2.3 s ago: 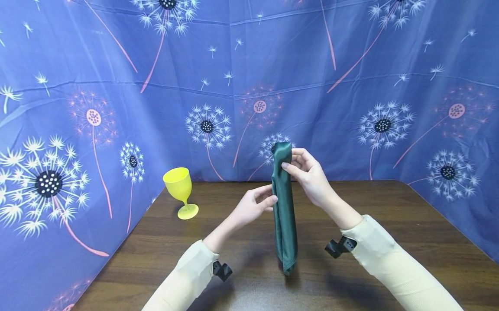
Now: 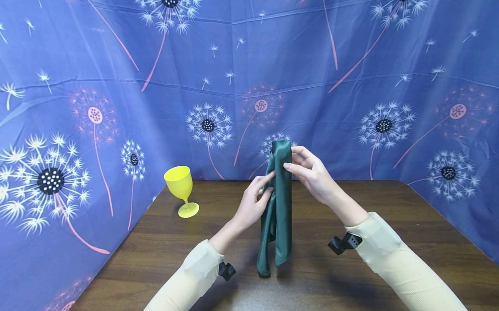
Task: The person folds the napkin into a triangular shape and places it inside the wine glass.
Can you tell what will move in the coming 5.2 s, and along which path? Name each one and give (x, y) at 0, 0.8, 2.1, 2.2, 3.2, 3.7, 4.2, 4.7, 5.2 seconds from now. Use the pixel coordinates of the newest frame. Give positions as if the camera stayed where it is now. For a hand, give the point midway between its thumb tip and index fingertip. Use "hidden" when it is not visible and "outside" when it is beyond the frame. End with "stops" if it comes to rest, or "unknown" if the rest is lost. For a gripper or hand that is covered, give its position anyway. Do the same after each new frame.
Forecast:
dark green satin napkin: (279, 205) (275, 198) (278, 194) (279, 194) (279, 198) (281, 196) (281, 196) (284, 198) (285, 196)
left hand: (279, 181) (279, 178) (276, 173) (276, 173) (284, 182) (287, 184) (287, 185) (289, 185) (293, 187)
right hand: (291, 159) (283, 156) (285, 154) (286, 154) (292, 152) (296, 144) (291, 146) (292, 146) (293, 140)

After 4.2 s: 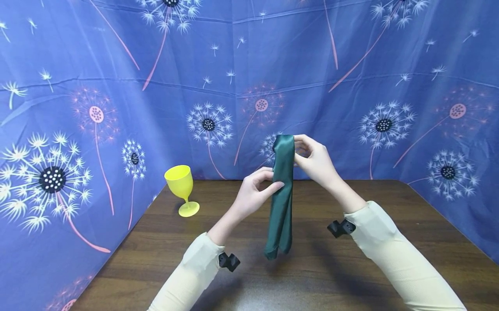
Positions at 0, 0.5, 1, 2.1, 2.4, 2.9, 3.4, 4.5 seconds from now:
dark green satin napkin: (281, 195) (284, 196) (286, 195) (279, 191) (278, 191) (283, 189) (281, 183) (287, 180)
right hand: (291, 145) (293, 145) (294, 139) (288, 150) (284, 161) (286, 158) (286, 154) (291, 155)

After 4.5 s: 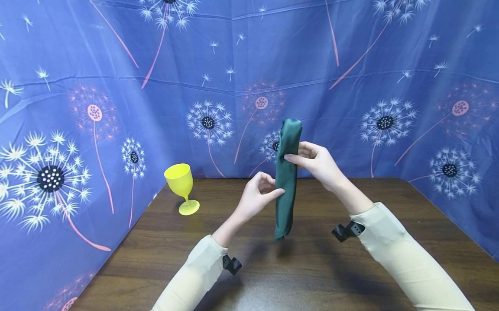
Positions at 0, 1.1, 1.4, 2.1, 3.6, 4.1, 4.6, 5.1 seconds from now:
dark green satin napkin: (287, 179) (287, 181) (289, 181) (296, 177) (314, 176) (319, 176) (322, 176) (324, 178)
left hand: (283, 188) (283, 190) (285, 191) (273, 187) (181, 177) (172, 180) stops
right hand: (291, 153) (292, 159) (292, 161) (300, 156) (319, 156) (326, 158) (329, 158) (331, 159)

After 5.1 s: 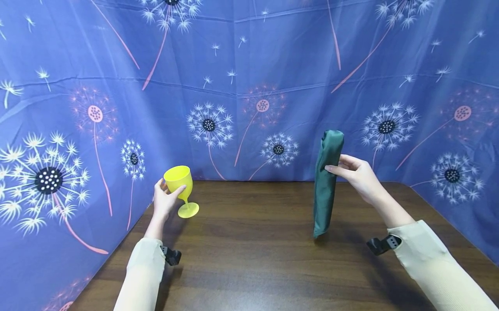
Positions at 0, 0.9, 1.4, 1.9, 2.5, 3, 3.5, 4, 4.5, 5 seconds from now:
yellow plastic wine glass: (182, 188) (186, 189) (196, 187) (206, 186) (226, 188) (239, 190) (251, 194) (261, 197) (270, 201) (277, 205)
left hand: (174, 183) (182, 186) (192, 184) (205, 182) (224, 183) (238, 184) (251, 188) (262, 192) (272, 196) (279, 200)

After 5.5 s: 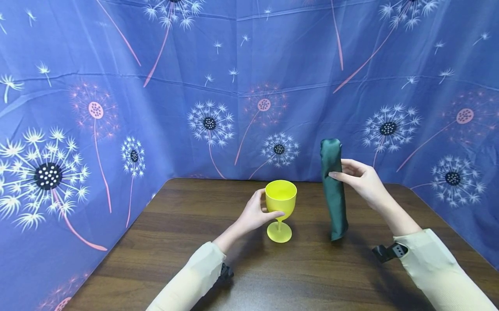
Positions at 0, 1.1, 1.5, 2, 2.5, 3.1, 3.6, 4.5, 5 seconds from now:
dark green satin napkin: (334, 188) (334, 184) (332, 182) (326, 176) (326, 174) (325, 172) (318, 182) stops
right hand: (338, 169) (327, 166) (322, 165) (319, 166) (311, 167) (302, 171) (292, 181) (287, 193) (288, 195)

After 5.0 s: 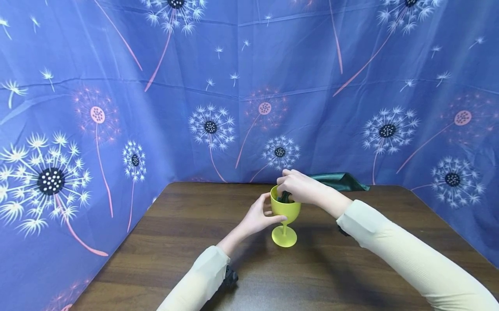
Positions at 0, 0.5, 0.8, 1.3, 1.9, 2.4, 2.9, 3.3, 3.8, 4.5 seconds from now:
dark green satin napkin: (317, 183) (313, 191) (307, 189) (306, 190) (304, 190) (305, 191) (306, 192) (306, 191) (307, 191) (311, 186)
left hand: (285, 206) (285, 206) (286, 206) (286, 206) (286, 206) (283, 190) (290, 183) (298, 183) (303, 186) (298, 182)
right hand: (290, 198) (296, 191) (307, 188) (308, 186) (311, 188) (324, 190) (331, 198) (325, 209) (319, 209) (316, 196)

